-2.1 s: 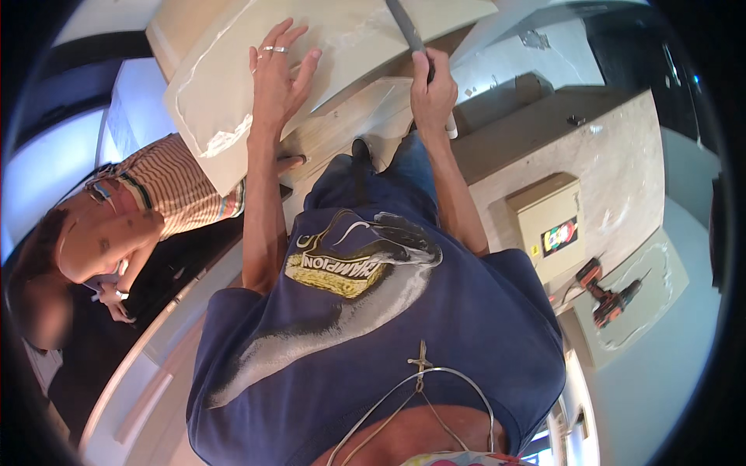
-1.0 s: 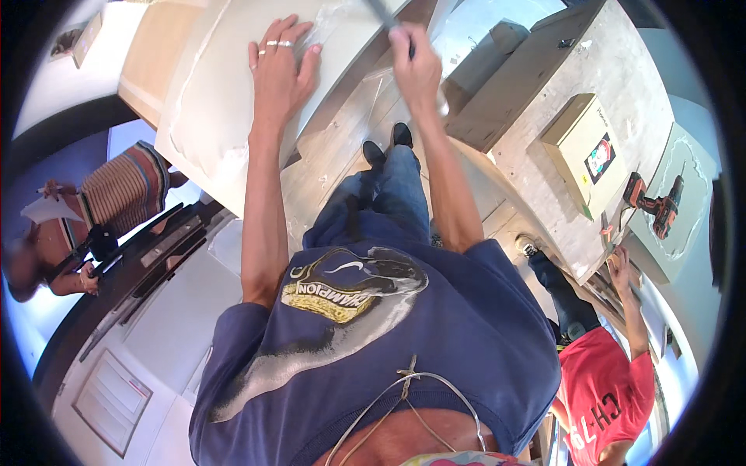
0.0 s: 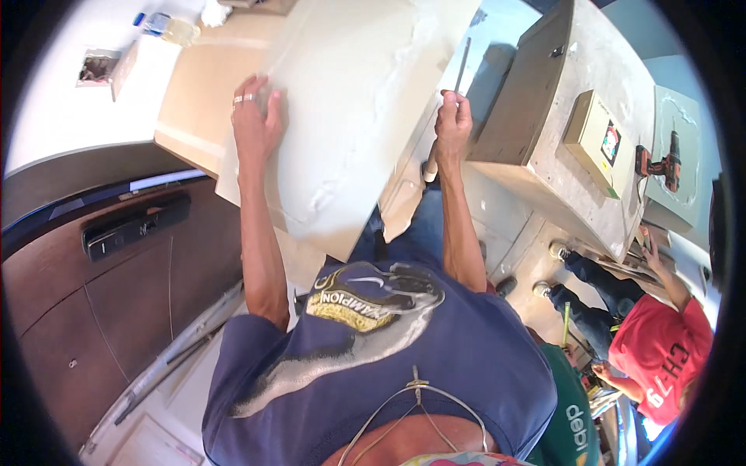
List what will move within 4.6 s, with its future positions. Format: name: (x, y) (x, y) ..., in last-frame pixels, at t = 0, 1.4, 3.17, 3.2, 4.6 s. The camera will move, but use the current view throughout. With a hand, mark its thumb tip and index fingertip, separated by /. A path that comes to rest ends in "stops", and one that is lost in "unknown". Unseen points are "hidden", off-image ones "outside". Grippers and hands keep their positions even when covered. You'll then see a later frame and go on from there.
metal file with white handle: (451, 105) (417, 176) (390, 249) (386, 249) (401, 191)
large beige panel with peeling film: (350, 116) (327, 136) (303, 171) (303, 171) (315, 186)
dark brown door with electronic lock: (117, 297) (117, 297) (127, 305) (125, 309) (134, 315)
left hand: (273, 93)/(264, 79) (245, 128)/(234, 120) (78, 209)/(76, 214) (77, 210)/(75, 215) (273, 85)/(264, 71)
right hand: (449, 94)/(441, 98) (439, 155)/(426, 143) (382, 248)/(379, 235) (375, 249)/(371, 236) (387, 195)/(401, 196)

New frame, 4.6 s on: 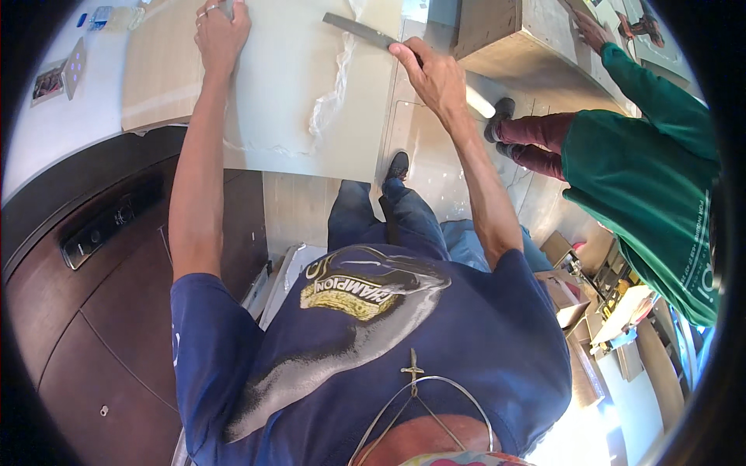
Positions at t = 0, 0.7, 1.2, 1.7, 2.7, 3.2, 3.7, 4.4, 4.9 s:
metal file with white handle: (407, 54) (408, 64) (415, 91) (414, 112) (392, 90) (379, 31) (369, 129) (364, 173) (366, 197)
large beige panel with peeling film: (309, 72) (308, 73) (313, 74) (310, 76) (285, 89) (278, 95) (276, 113) (278, 119) (280, 120)
left hand: (234, 5)/outside (229, 6)/(217, 1) (236, 6)/outside (230, 7)/(218, 2) (217, 30)/(204, 26) (210, 38)/(197, 32) (205, 41)/(194, 34) (202, 37)/(193, 31) (208, 39)/(199, 32)
right hand: (394, 56)/(407, 64) (393, 63)/(409, 69) (399, 94)/(414, 103) (395, 108)/(414, 112) (374, 85)/(387, 87) (357, 29)/(371, 35) (351, 132)/(368, 131) (345, 176)/(365, 172) (348, 201)/(365, 197)

